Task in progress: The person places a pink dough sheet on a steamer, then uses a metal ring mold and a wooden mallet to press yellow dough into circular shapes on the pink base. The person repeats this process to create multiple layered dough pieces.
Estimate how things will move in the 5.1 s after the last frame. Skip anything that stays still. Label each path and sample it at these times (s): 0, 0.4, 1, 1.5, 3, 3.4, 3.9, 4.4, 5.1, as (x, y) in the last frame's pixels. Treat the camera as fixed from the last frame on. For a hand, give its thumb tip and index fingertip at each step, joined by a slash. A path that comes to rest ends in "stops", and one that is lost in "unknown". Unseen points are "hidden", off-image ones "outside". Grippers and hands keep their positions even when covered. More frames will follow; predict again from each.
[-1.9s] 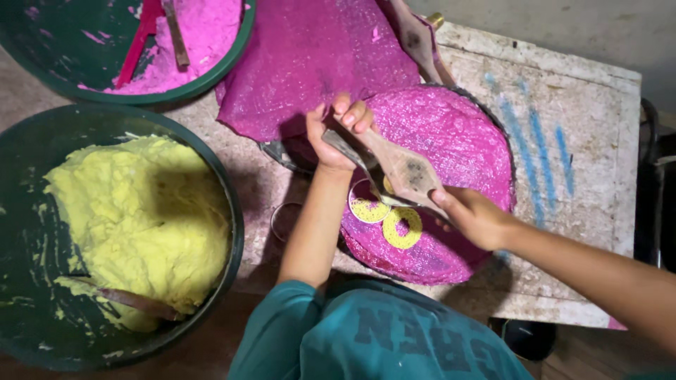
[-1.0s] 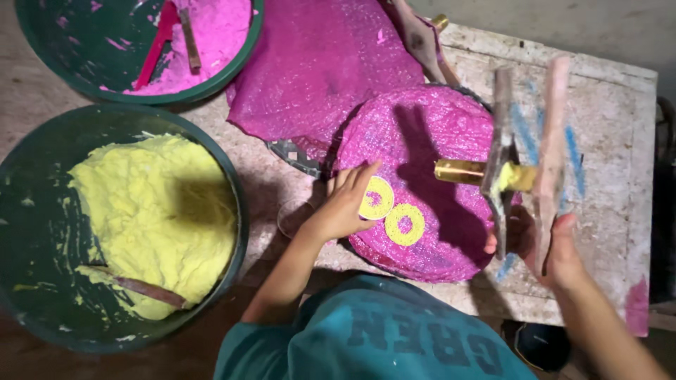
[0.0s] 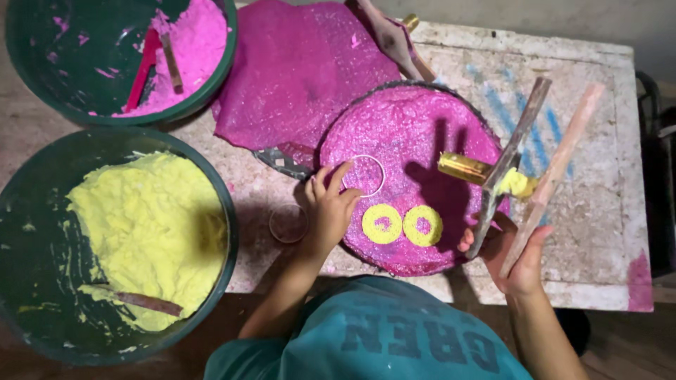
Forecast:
wooden press plunger with white piston: (547, 185) (471, 177) (374, 160) (379, 152) (539, 181) (536, 197) (483, 177) (376, 158) (367, 155)
wooden press handle with brass barrel: (501, 175) (432, 181) (358, 179) (364, 169) (505, 180) (506, 193) (456, 178) (363, 177) (359, 172)
thin ring mold: (362, 175) (362, 181) (358, 181) (358, 181) (374, 137) (363, 161) (361, 179) (357, 183) (357, 183)
left hand: (361, 198)/(359, 194) (367, 186)/(356, 155) (276, 118)/(298, 129) (297, 109)/(312, 120) (368, 152)/(359, 103) (333, 179)/(328, 151) (361, 193)/(360, 164) (295, 105)/(313, 121) (296, 104)/(307, 122)
right hand: (557, 230)/(475, 217) (501, 212)/(447, 212) (397, 169)/(407, 184) (403, 162)/(416, 175) (544, 228)/(482, 220) (540, 240)/(481, 229) (503, 209)/(451, 213) (408, 165)/(417, 192) (393, 166)/(403, 172)

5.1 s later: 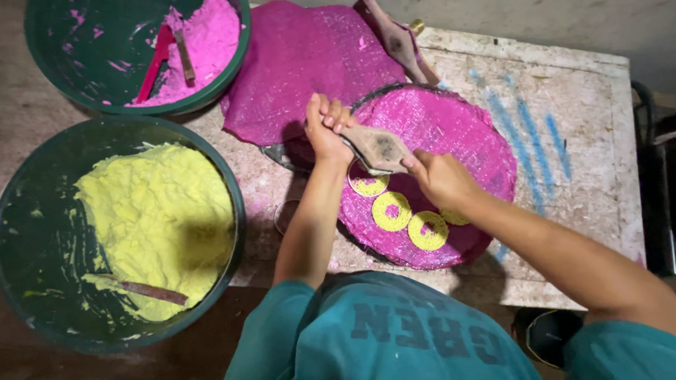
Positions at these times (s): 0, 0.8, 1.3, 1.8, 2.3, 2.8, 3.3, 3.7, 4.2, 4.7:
wooden press plunger with white piston: (380, 148) (486, 141) (528, 181) (580, 182) (540, 379) outside outside outside outside outside
wooden press handle with brass barrel: (372, 165) (464, 149) (503, 186) (553, 193) (454, 329) (289, 360) (8, 333) outside outside outside
thin ring mold: (369, 176) (373, 170) (369, 175) (417, 138) (393, 125) stops
flat wooden spatula: (143, 289) (143, 289) (143, 289) (143, 289) (143, 289) (143, 289) (143, 289) (116, 257) (130, 258) (90, 254)
left hand: (313, 96)/(322, 114) (363, 186)/(374, 168) (369, 202)/(368, 152) (452, 184)/(466, 109) (489, 348)/(496, 333) (272, 351)/(289, 323) (65, 324)/(69, 307) outside (2, 294)/outside (18, 281)/outside
right hand: (406, 159)/(414, 166) (511, 174)/(487, 199) (540, 226)/(494, 234) (571, 235)/(534, 238) outside/(580, 313) outside/(400, 374) (42, 243)/outside (131, 263)/(119, 249) (143, 255)/(143, 252) (126, 247)/(110, 245)

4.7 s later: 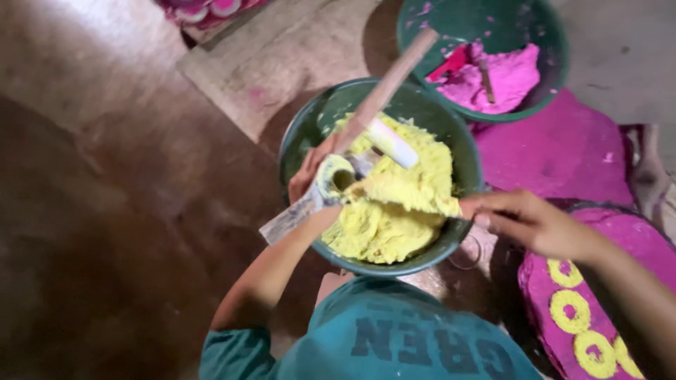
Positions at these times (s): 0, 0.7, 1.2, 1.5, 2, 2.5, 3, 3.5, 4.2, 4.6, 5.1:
wooden press plunger with white piston: (364, 116) (390, 138) (392, 133) (412, 140) (340, 79) (350, 76) (361, 94) (573, 205) outside outside outside
wooden press handle with brass barrel: (336, 179) (352, 184) (347, 189) (370, 185) (330, 146) (351, 146) (330, 137) (434, 238) (583, 346) outside outside
round steamer tray with pink sheet: (607, 296) (607, 296) (607, 296) (607, 296) (607, 296) (607, 296) (607, 296) (607, 296) (607, 296) (625, 316) (588, 297)
flat wooden spatula: (412, 198) (416, 199) (420, 185) (397, 196) (361, 184) (367, 184) (398, 190) (409, 203) (424, 220) stops
left hand: (353, 179)/(336, 137) (371, 190)/(375, 157) (370, 183)/(367, 145) (380, 184)/(386, 145) (349, 143)/(334, 115) (360, 147)/(312, 96) (338, 142)/(327, 97) (436, 266)/(452, 230) (586, 365)/(611, 345) (584, 223)/(577, 197) (495, 242)/(499, 228)
right hand: (476, 221)/(453, 207) (497, 238)/(474, 206) (508, 225)/(484, 191) (442, 222)/(426, 199) (400, 217)/(392, 191) (407, 224)/(399, 200) (455, 217)/(436, 203) (620, 214)/(605, 130) outside outside outside

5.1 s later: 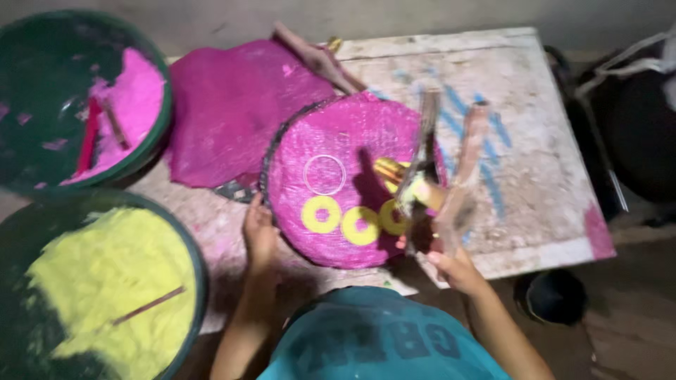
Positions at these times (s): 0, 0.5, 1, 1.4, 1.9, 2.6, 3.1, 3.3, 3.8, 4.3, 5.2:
wooden press plunger with white piston: (456, 201) (440, 191) (378, 204) (356, 188) (321, 190) (306, 193) (424, 166) (446, 171) (474, 181) (457, 174) (314, 167)
wooden press handle with brass barrel: (414, 185) (394, 186) (338, 219) (327, 216) (304, 212) (289, 211) (390, 176) (408, 177) (438, 179) (422, 173) (303, 191)
thin ring mold: (324, 174) (314, 198) (283, 206) (283, 206) (283, 206) (293, 207) (299, 207) (303, 209) (300, 163) (302, 194) (299, 198)
round steamer tray with pink sheet: (351, 182) (348, 188) (335, 187) (335, 187) (335, 187) (335, 187) (335, 187) (335, 187) (347, 187) (349, 189) (342, 186)
left hand: (267, 211)/(262, 195) (296, 219)/(300, 202) (260, 183)/(283, 161) (242, 160)/(261, 150) (230, 157)/(241, 157) (216, 151)/(228, 156) (301, 226)/(295, 171) (305, 233)/(302, 177) (279, 161)/(262, 140) (285, 222)/(293, 201) (204, 139)/(234, 144)
right hand: (433, 260)/(421, 224) (409, 258)/(394, 223) (412, 239)/(375, 249) (396, 200)/(390, 232) (351, 197)/(367, 233) (334, 203)/(347, 225) (446, 190)/(416, 211) (462, 206)/(416, 201) (486, 216)/(432, 209) (470, 207)/(421, 198) (347, 172)/(367, 205)

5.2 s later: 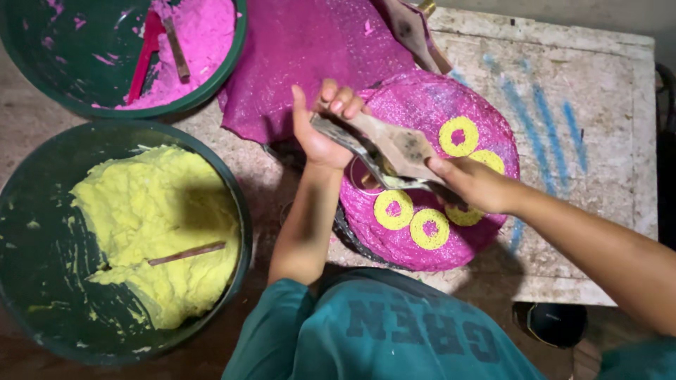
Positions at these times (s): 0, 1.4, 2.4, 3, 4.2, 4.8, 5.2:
wooden press plunger with white piston: (404, 148) (512, 161) (508, 247) outside outside outside (9, 261)
wooden press handle with brass barrel: (384, 171) (481, 167) (472, 232) outside outside outside (43, 322)
thin ring mold: (370, 174) (365, 175) (414, 151) stops
flat wooden spatula: (182, 254) (182, 254) (182, 254) (182, 254) (104, 223) (169, 258) (125, 260)
left hand: (292, 90)/(325, 103) (358, 198)/(361, 138) (467, 271)/(512, 211) outside/(335, 379) outside outside (76, 309)/(6, 296)
right hand: (435, 161)/(441, 198) (542, 196)/(492, 210) (512, 293)/(512, 252) outside (117, 230)/(103, 226) (185, 273)/(138, 281) (132, 260)/(119, 259)

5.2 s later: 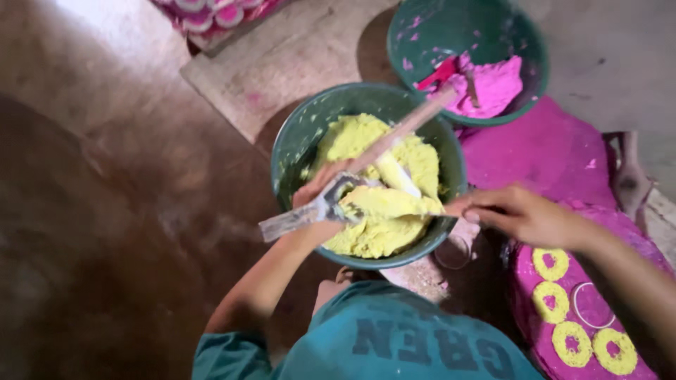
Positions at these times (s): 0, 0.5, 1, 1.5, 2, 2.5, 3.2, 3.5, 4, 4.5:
wooden press plunger with white piston: (375, 153) (405, 162) (422, 163) (417, 152) (419, 131) (384, 90) (371, 91) (405, 140) (383, 98) (365, 99)
wooden press handle with brass barrel: (340, 201) (363, 201) (380, 201) (376, 195) (382, 180) (353, 163) (340, 137) (336, 165) (341, 152) (327, 152)
flat wooden spatula: (407, 208) (412, 210) (411, 207) (418, 209) (416, 194) (383, 155) (417, 175) (464, 123) (430, 131) (452, 145)
left hand: (358, 210)/(352, 169) (379, 212)/(375, 181) (387, 201)/(398, 160) (393, 189)/(391, 150) (394, 176)/(397, 136) (376, 151)/(358, 116) (357, 153)/(354, 126) (349, 198)/(358, 185) (362, 176)/(374, 154) (346, 177)/(352, 164)
right hand: (468, 217)/(446, 208) (462, 245)/(442, 220) (448, 236)/(434, 215) (454, 232)/(440, 209) (455, 213)/(448, 191) (412, 197)/(409, 170) (438, 211)/(431, 192) (519, 147)/(512, 119) (452, 162)/(450, 143) (469, 185)/(458, 179)

